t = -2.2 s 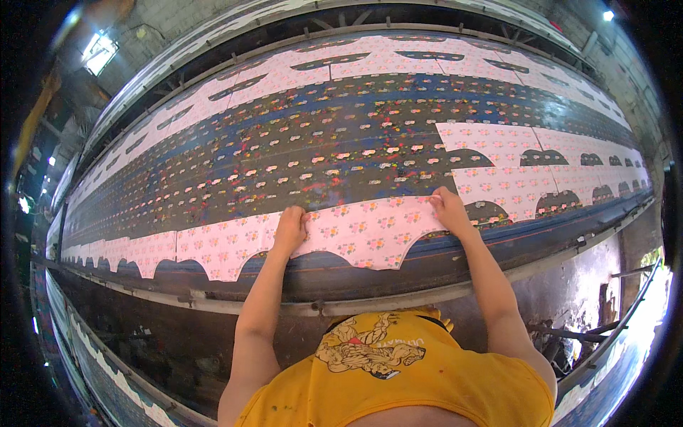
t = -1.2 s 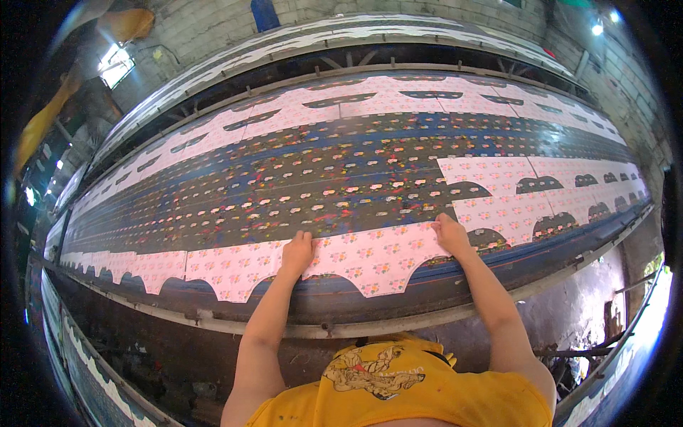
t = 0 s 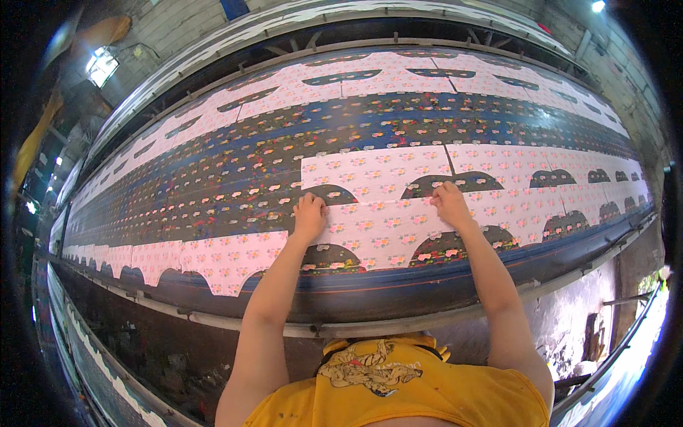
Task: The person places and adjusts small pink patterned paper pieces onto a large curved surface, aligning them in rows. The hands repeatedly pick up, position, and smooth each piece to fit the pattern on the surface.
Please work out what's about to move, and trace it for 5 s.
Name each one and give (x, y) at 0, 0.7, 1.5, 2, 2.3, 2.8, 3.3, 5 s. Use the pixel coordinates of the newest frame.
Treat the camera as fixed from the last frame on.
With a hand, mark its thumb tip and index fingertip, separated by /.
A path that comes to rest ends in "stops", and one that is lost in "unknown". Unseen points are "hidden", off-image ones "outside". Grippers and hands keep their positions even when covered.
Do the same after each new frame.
pink floral cutout piece: (379, 230) (380, 229) (375, 181) (374, 179) (375, 180) (375, 183) (379, 268) (385, 254)
left hand: (325, 211)/(322, 206) (324, 213)/(321, 212) (319, 170)/(315, 169) (322, 162)/(318, 161) (319, 168)/(318, 164) (303, 180)/(298, 177) (302, 249)/(293, 245) outside/(40, 284)
right hand: (434, 201)/(436, 196) (431, 203)/(435, 201) (426, 156)/(430, 154) (421, 152)/(426, 149) (421, 152)/(425, 148) (444, 166)/(443, 161) (454, 228)/(455, 226) (465, 252)/(470, 251)

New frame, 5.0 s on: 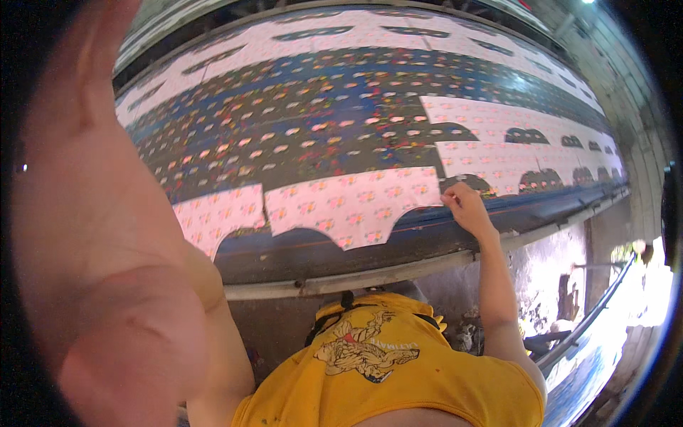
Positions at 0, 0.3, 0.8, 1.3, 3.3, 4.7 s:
pink floral cutout piece: (499, 163) (499, 163) (499, 163) (496, 161) (474, 122) (525, 168)
right hand: (444, 196)/(448, 196) (480, 181)/(483, 181) (516, 152)/(516, 151) (509, 145)/(512, 144) (494, 109)/(495, 107) (551, 156)/(551, 156)

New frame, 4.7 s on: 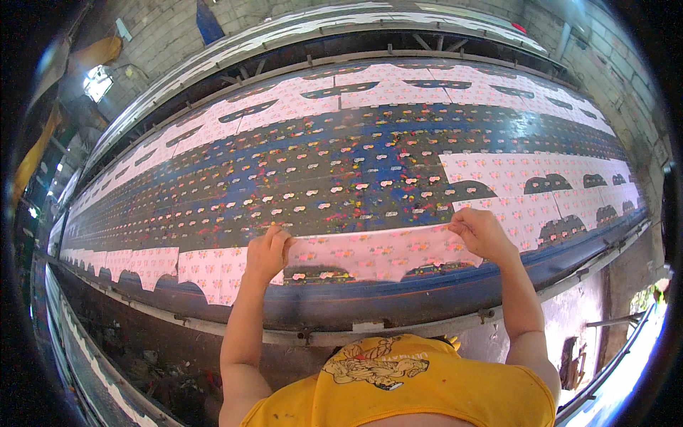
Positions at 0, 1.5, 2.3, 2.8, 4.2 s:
pink floral cutout piece: (374, 252) (371, 257) (360, 256) stops
pink floral cutout piece: (521, 218) (521, 218) (521, 218) (519, 219) (555, 214)
left hand: (294, 237)/(287, 235) (333, 251)/(323, 226) (419, 232)/(416, 215) (452, 211)/(453, 204) (481, 203)/(472, 205)
right hand: (449, 227)/(455, 225) (417, 250)/(421, 225) (501, 214)/(501, 201) (535, 201)/(537, 196) (561, 189)/(560, 189)

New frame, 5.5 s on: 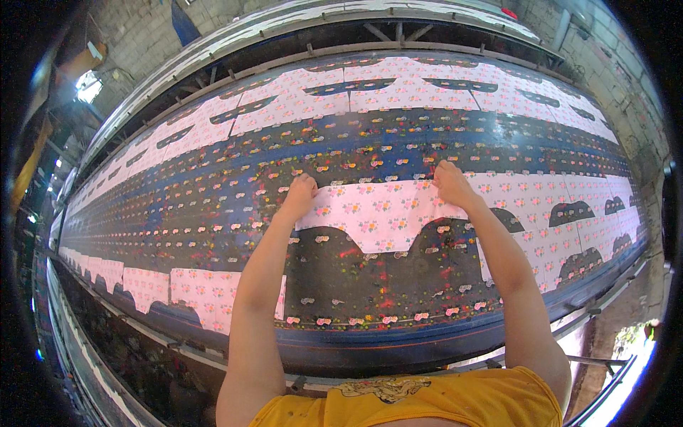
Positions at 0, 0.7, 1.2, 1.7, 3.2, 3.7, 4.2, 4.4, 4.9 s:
pink floral cutout piece: (379, 213) (382, 215) (383, 324) (377, 305) (367, 302) stops
pink floral cutout piece: (539, 252) (539, 252) (539, 252) (539, 252) (529, 255) (549, 258) (527, 206) (518, 202) (515, 202)
left hand: (315, 191)/(313, 188) (312, 195)/(307, 191) (278, 276)/(269, 278) (311, 273)/(301, 266) (473, 238)/(472, 232) (483, 239)/(491, 236) (472, 182)/(465, 177) (467, 178)/(460, 174) (459, 177)/(457, 174)
right hand: (434, 182)/(439, 179) (444, 185)/(450, 181) (486, 272)/(495, 269) (441, 258)/(448, 254) (553, 228)/(556, 225) (569, 225)/(571, 222) (549, 180)/(550, 180) (540, 177)/(542, 176) (538, 176)/(541, 173)

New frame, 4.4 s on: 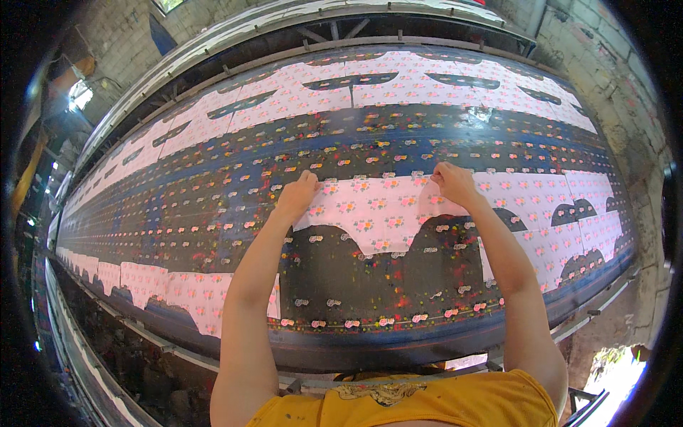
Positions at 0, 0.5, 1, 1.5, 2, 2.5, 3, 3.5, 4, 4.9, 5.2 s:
pink floral cutout piece: (379, 211) (379, 210) (382, 215) (382, 346) (375, 302) (382, 303) (366, 305) stops
pink floral cutout piece: (541, 254) (541, 254) (541, 254) (541, 254) (541, 254) (541, 254) (526, 254) (535, 254) (558, 259) (526, 200) (527, 199)
left hand: (319, 186)/(312, 182) (316, 184)/(313, 181) (308, 194)/(302, 192) (277, 294)/(263, 295) (300, 269)/(291, 262) (340, 270)/(337, 262) (465, 251)/(464, 243) (480, 236)/(476, 232) (498, 243)/(497, 241) (467, 177)/(459, 174) (464, 176)/(461, 172)
right hand: (433, 176)/(439, 175) (433, 176)/(438, 172) (446, 182)/(453, 178) (482, 284)/(491, 278) (442, 254)/(452, 249) (491, 250)/(496, 249) (553, 228)/(554, 226) (555, 226)/(558, 224) (570, 230)/(572, 226) (542, 177)/(543, 174) (543, 175)/(545, 173)

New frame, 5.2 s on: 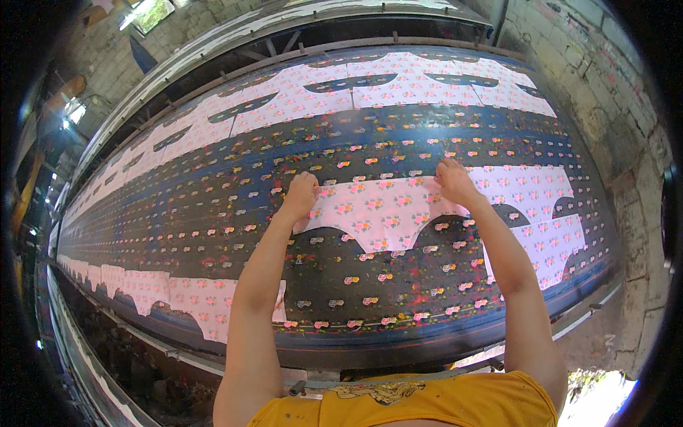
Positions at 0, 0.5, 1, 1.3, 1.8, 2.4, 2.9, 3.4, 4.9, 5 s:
pink floral cutout piece: (380, 211) (389, 234) (389, 381) (380, 327) (400, 320) (448, 313) stops
pink floral cutout piece: (542, 248) (542, 248) (542, 248) (542, 248) (542, 248) (530, 250) (536, 250) (561, 238) (584, 227) (590, 234)
left hand: (319, 189)/(316, 186) (309, 204)/(300, 202) (293, 299)/(280, 296) (310, 274)/(299, 269) (341, 274)/(335, 266) (475, 244)/(473, 238) (485, 234)/(485, 230) (504, 223)/(508, 221) (523, 219)/(527, 215) (531, 230)/(536, 227)
right hand: (438, 177)/(442, 174) (462, 190)/(466, 185) (476, 281)/(484, 276) (452, 255)/(459, 249) (508, 259)/(513, 258) (559, 226)/(559, 218) (557, 221)/(559, 217) (579, 209)/(580, 207) (597, 206)/(601, 203) (602, 214)/(606, 211)

